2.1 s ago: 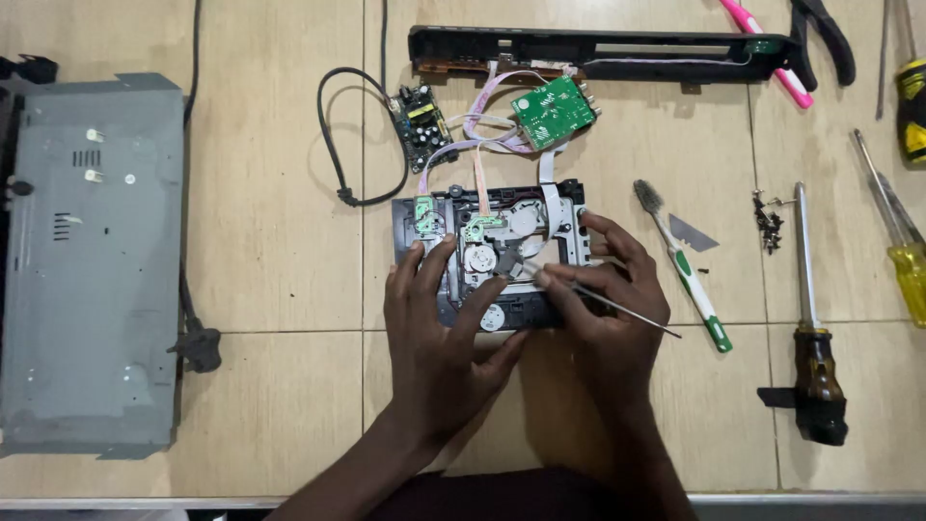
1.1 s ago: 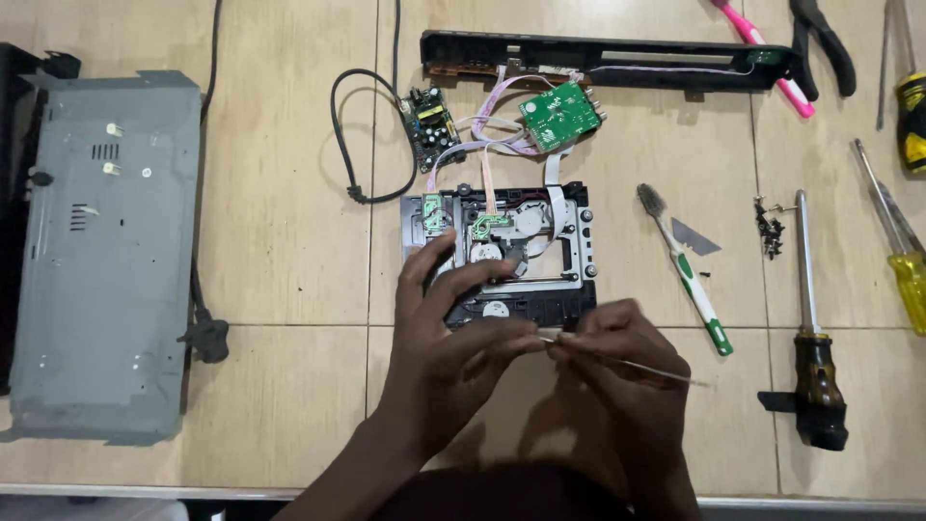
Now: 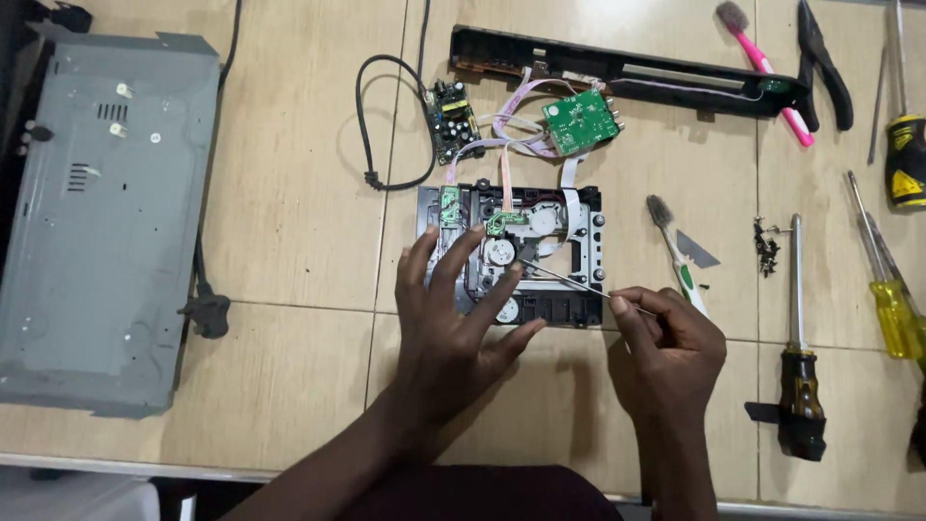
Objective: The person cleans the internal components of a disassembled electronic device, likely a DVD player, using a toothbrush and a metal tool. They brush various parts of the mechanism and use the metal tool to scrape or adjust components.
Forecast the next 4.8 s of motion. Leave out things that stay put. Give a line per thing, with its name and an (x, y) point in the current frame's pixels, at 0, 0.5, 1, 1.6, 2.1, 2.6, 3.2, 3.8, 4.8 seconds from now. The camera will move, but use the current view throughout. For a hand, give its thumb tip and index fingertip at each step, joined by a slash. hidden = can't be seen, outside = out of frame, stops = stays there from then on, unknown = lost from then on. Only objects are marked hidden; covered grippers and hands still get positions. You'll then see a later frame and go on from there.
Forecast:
right hand: (615, 299)/(614, 297) (622, 300)/(619, 298) (618, 300)/(614, 298) (617, 298)/(616, 296) (625, 299)/(621, 301) (634, 296)/(630, 292) (631, 301)/(625, 299) (634, 294)/(627, 294) (621, 297)/(616, 295)

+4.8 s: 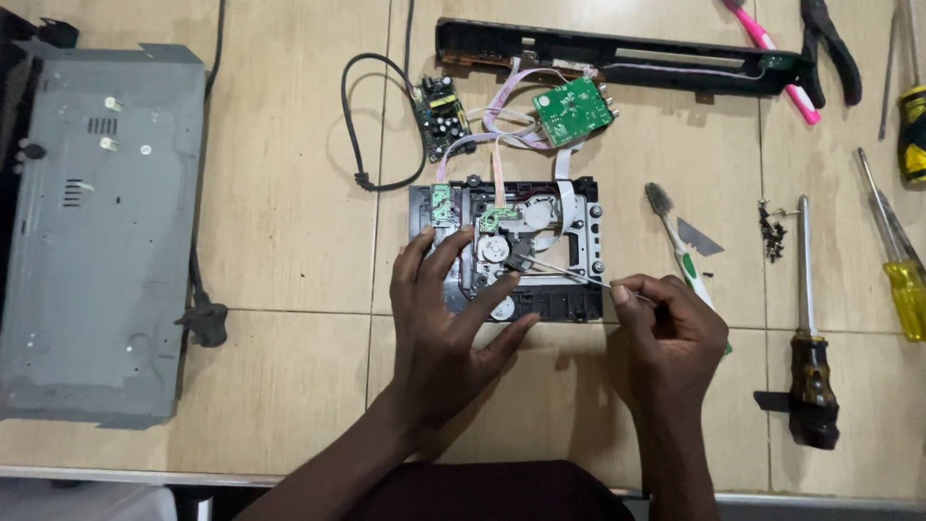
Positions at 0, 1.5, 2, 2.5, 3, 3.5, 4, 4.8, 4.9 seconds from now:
thin metal rod tool: (590, 281) (674, 263) (643, 243) stops
green and white toothbrush: (687, 265) (687, 265) (690, 267) (674, 256) (629, 239) (614, 232) (618, 228) (632, 238) (626, 246)
right hand: (621, 290)/(615, 288) (691, 295)/(685, 293) (697, 301)/(721, 277) (697, 287)/(707, 268) (680, 217)/(665, 231) (651, 203)/(647, 215) (660, 204)/(655, 214) (679, 219)/(666, 238) (668, 224)/(659, 236)

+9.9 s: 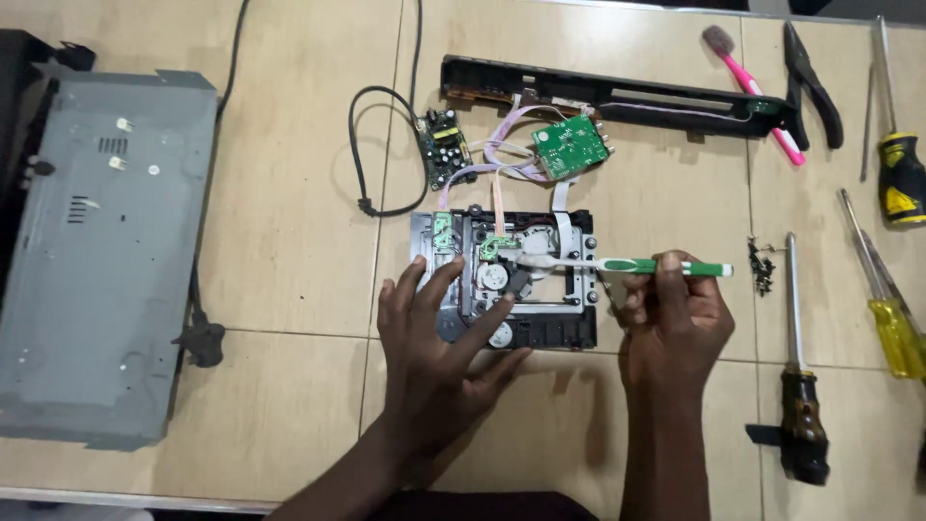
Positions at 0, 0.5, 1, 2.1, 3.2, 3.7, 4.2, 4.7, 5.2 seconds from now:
right hand: (670, 257)/(659, 264) (655, 251)/(650, 255) (657, 253)/(651, 256) (653, 249)/(648, 253) (658, 257)/(652, 257) (658, 256)/(653, 260) (653, 254)/(651, 255) (645, 254)/(639, 255) (641, 256)/(634, 258)

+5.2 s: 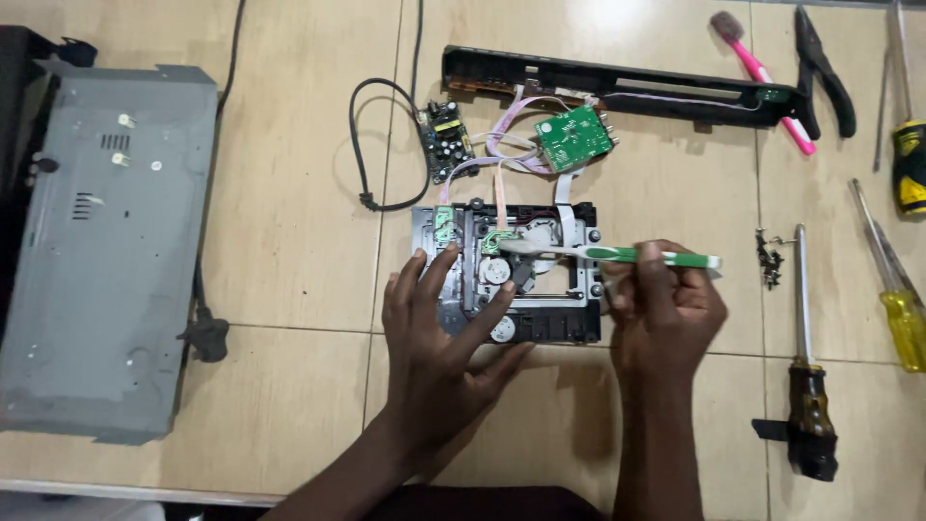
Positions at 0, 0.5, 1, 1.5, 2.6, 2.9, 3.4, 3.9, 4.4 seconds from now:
green and white toothbrush: (608, 253) (618, 254) (625, 263) (617, 268) (633, 258) (622, 259) (605, 256) (613, 252) (615, 255)
left hand: (531, 340)/(511, 291) (530, 341)/(509, 289) (533, 342)/(512, 293) (526, 342)/(504, 297) (511, 342)/(492, 289) (504, 338)/(498, 287) (511, 333)/(496, 282) (510, 334)/(499, 287) (519, 341)/(502, 288)
right hand: (645, 250)/(639, 251) (656, 243)/(648, 252) (671, 251)/(667, 255) (658, 253)/(652, 261) (678, 253)/(671, 256) (669, 249)/(661, 257) (647, 245)/(636, 262) (652, 243)/(648, 252) (665, 246)/(656, 251)

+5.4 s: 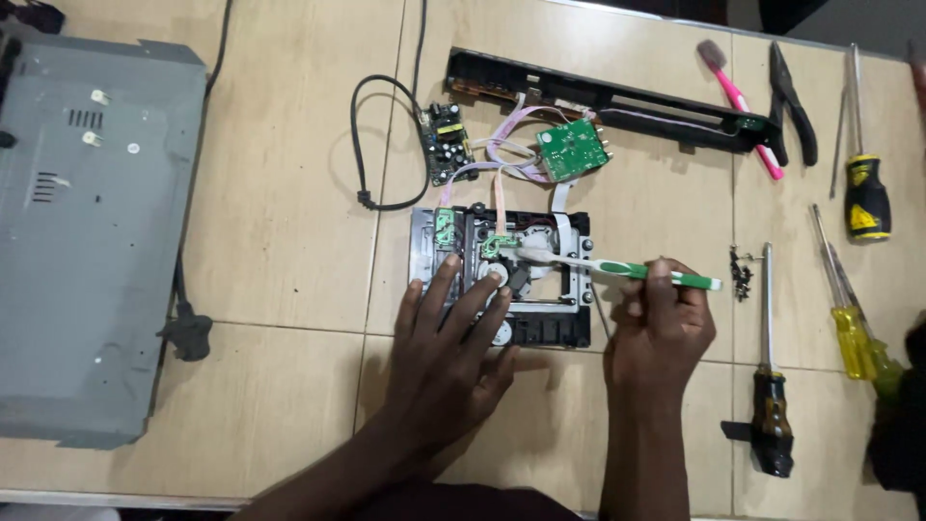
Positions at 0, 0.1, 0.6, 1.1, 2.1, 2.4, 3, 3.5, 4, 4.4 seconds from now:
right hand: (661, 265)/(655, 269) (648, 263)/(636, 265) (643, 263)/(635, 267) (658, 266)/(651, 268) (655, 263)/(645, 268) (647, 264)/(638, 268) (645, 265)/(639, 273) (645, 260)/(632, 276) (642, 263)/(630, 279) (678, 272)/(672, 272)

